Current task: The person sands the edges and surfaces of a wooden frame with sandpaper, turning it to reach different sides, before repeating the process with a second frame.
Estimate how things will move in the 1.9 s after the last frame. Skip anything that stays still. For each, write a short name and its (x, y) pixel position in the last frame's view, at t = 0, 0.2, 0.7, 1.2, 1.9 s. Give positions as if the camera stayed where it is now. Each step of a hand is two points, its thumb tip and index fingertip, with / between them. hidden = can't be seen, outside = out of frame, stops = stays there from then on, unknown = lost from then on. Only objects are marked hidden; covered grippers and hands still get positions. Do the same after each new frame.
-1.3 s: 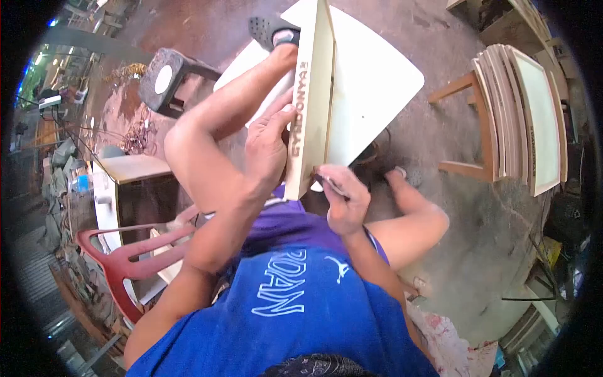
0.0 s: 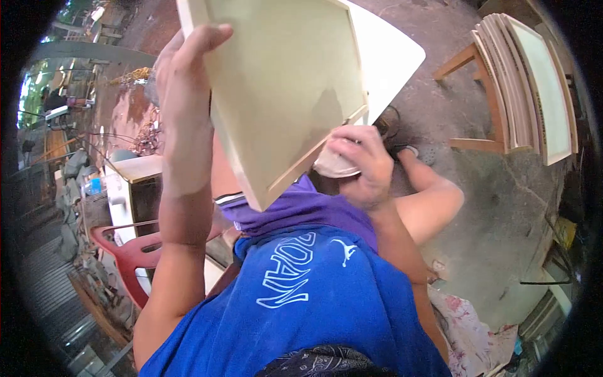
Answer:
light wooden frame with panel: (281, 90) (292, 87) (268, 82) (270, 79) (280, 84)
folded sandpaper pad: (334, 164) (316, 163) (279, 170) (279, 157) (280, 165)
left hand: (218, 33)/(217, 27) (226, 18)/(235, 17) (228, 51)/(238, 19) (237, 34)/(247, 9) (239, 50)/(247, 17)
right hand: (341, 157)/(336, 140) (324, 165)/(314, 142) (291, 176)/(278, 148) (286, 167)/(271, 144) (302, 168)/(284, 150)

